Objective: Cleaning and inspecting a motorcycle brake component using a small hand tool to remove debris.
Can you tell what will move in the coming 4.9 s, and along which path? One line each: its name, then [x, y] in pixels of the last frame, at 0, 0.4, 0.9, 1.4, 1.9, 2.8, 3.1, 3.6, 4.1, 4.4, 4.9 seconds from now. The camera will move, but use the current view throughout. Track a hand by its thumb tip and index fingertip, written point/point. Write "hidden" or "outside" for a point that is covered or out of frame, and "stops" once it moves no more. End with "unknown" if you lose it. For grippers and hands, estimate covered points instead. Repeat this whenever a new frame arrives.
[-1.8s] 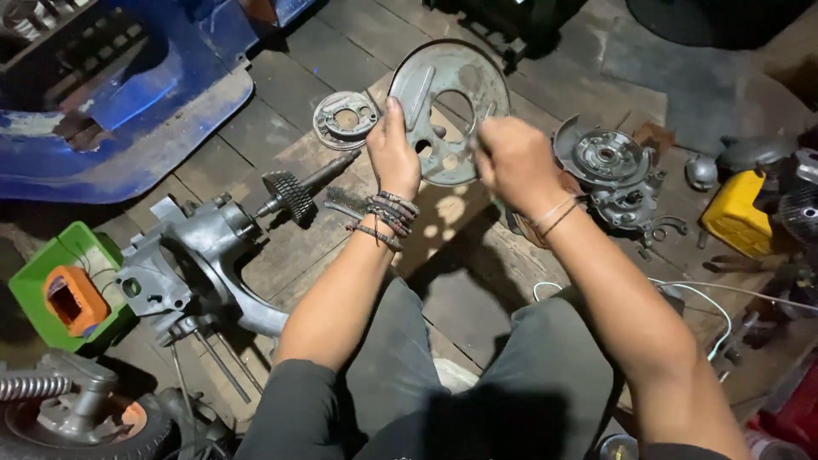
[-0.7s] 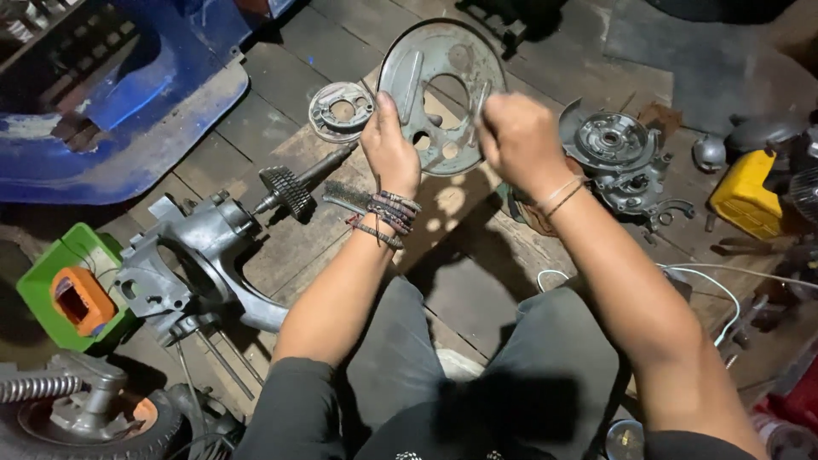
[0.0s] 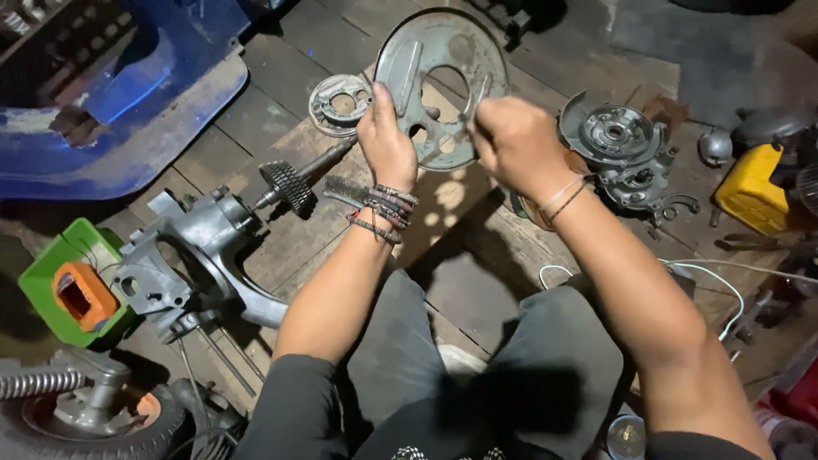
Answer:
round metal brake backing plate: [441, 88] [444, 94] [439, 85] [435, 79] [494, 84] [442, 96] [447, 101] [445, 99] [438, 103] [434, 98] [441, 102]
small metal hand tool: [467, 120] [469, 129] [468, 130] [460, 127] [467, 123] [480, 117] [492, 99] [485, 107] [480, 112] [479, 112] [466, 123]
left hand: [375, 90]/[387, 133] [381, 84]/[414, 95] [377, 104]/[408, 118] [375, 102]/[405, 107] [443, 104]/[464, 92] [375, 80]/[393, 64] [379, 79]/[404, 68] [367, 71]/[401, 82] [362, 72]/[397, 87] [363, 76]/[423, 90] [378, 78]/[403, 63]
right hand: [475, 121]/[485, 139] [478, 136]/[485, 138] [479, 140]/[483, 137] [468, 127]/[475, 133] [563, 65]/[558, 72] [484, 131]/[499, 131] [487, 114]/[504, 119] [483, 117]/[504, 122] [478, 123]/[495, 119] [476, 114]/[491, 129] [467, 125]/[485, 135]

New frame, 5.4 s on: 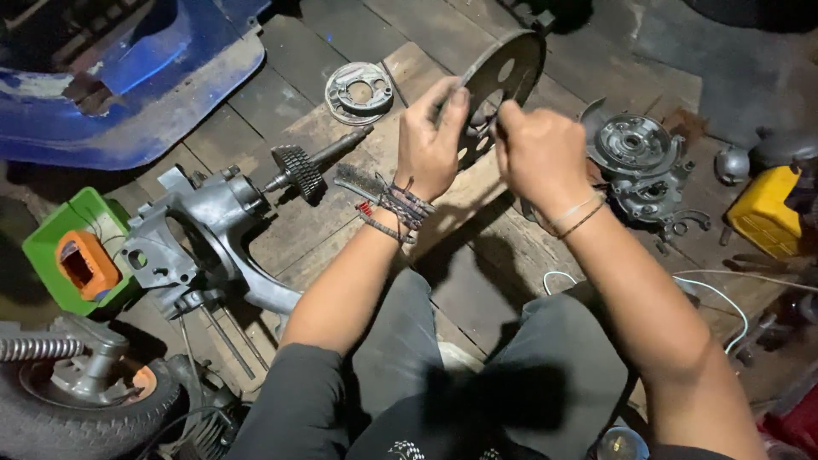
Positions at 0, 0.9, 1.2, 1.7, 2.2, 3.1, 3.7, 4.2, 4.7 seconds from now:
round metal brake backing plate: [496, 92] [471, 91] [482, 92] [495, 84] [504, 84] [501, 91] [501, 82] [490, 86] [485, 100]
small metal hand tool: [489, 121] [481, 133] [487, 124] [485, 121] [498, 130] [492, 131] [509, 109] [500, 116] [478, 126]
left hand: [462, 93]/[478, 95] [420, 82]/[427, 126] [428, 92]/[432, 131] [451, 109]/[453, 121] [468, 107]/[465, 116] [457, 116]/[457, 121] [468, 111]/[468, 110] [461, 100]/[455, 108] [443, 88]/[455, 99]
right hand: [502, 129]/[515, 128] [491, 142]/[505, 144] [490, 132]/[504, 140] [489, 140]/[503, 136] [504, 143]/[510, 151] [512, 145]/[521, 153] [516, 132]/[527, 135] [508, 127]/[519, 126] [484, 156]/[488, 143]

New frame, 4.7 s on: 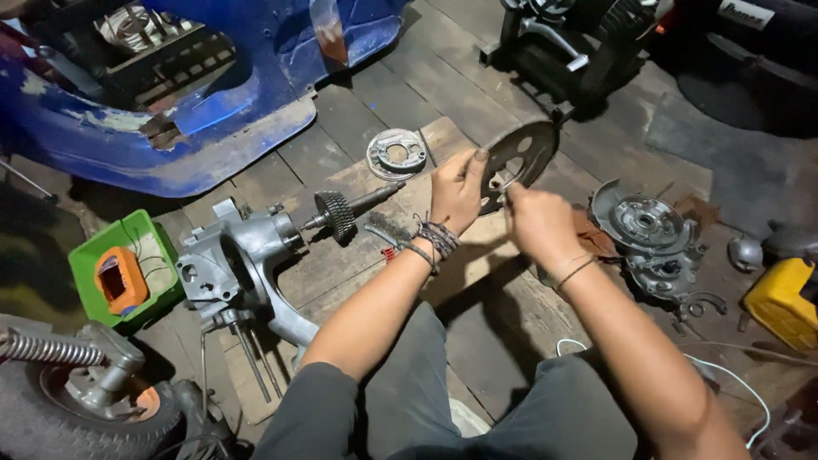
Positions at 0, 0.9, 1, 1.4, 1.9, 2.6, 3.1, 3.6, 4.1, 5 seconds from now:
small metal hand tool: [504, 188] [518, 195] [532, 178] [511, 200] [525, 182] [518, 188] [513, 191] [519, 186] [528, 187] [547, 189]
left hand: [479, 152]/[487, 162] [515, 170]/[515, 167] [517, 169]/[517, 164] [510, 163]/[513, 159] [520, 170]/[511, 161] [511, 163]/[508, 157] [504, 156]/[504, 155] [504, 157]/[503, 156] [506, 164]/[504, 162] [490, 153]/[495, 152]
right hand: [508, 214]/[511, 203] [513, 217]/[525, 220] [533, 198]/[539, 199] [509, 215]/[518, 217] [524, 201]/[531, 205] [504, 214]/[505, 211] [511, 207]/[514, 201] [524, 196]/[526, 194] [499, 218]/[503, 217] [549, 181]/[558, 198]

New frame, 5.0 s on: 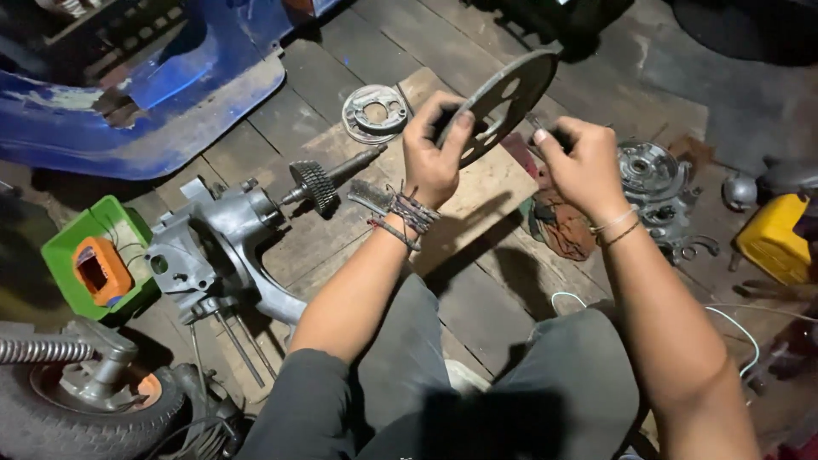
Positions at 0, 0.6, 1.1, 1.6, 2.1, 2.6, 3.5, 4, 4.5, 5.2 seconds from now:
round metal brake backing plate: [500, 109] [505, 108] [507, 124] [504, 121] [498, 122] [491, 125] [494, 129] [491, 132] stops
small metal hand tool: [537, 143] [515, 133] [501, 159] [503, 154] [505, 148] [503, 153] [499, 161] [483, 172] [486, 172] [493, 154]
left hand: [471, 109]/[477, 107] [496, 122]/[496, 119] [502, 126]/[499, 122] [504, 122]/[497, 118] [496, 117]/[491, 115] [493, 120]/[486, 120] [491, 114]/[484, 120] [488, 117]/[482, 123] [492, 115]/[486, 122] [483, 109]/[476, 118]
right hand: [539, 134]/[549, 153] [522, 145]/[529, 152] [500, 173]/[509, 178] [496, 175]/[497, 175] [508, 153]/[511, 157] [491, 179]/[491, 170] [501, 170]/[503, 164] [483, 184]/[488, 182] [487, 187]/[495, 183] [495, 168]/[500, 164]

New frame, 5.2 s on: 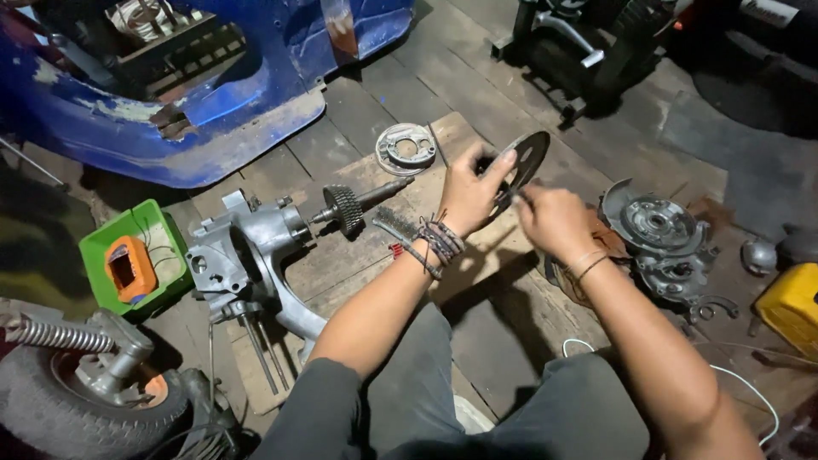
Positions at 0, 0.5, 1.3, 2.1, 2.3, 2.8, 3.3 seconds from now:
round metal brake backing plate: [514, 174] [520, 167] [520, 165] [517, 166] [522, 166] [521, 160] [508, 151]
small metal hand tool: [516, 194] [506, 205] [507, 203] [507, 205] [518, 193] [520, 184] [532, 176]
left hand: [512, 152]/[505, 159] [516, 157]/[507, 164] [514, 157]/[509, 164] [516, 155]/[510, 158] [519, 157]/[513, 160] [508, 150]/[506, 152] [460, 126]/[473, 119]
right hand: [517, 207]/[522, 204] [509, 217]/[507, 208] [509, 217]/[508, 208] [507, 216]/[508, 211] [516, 204]/[521, 203] [524, 193]/[523, 193] [539, 182]/[544, 200]

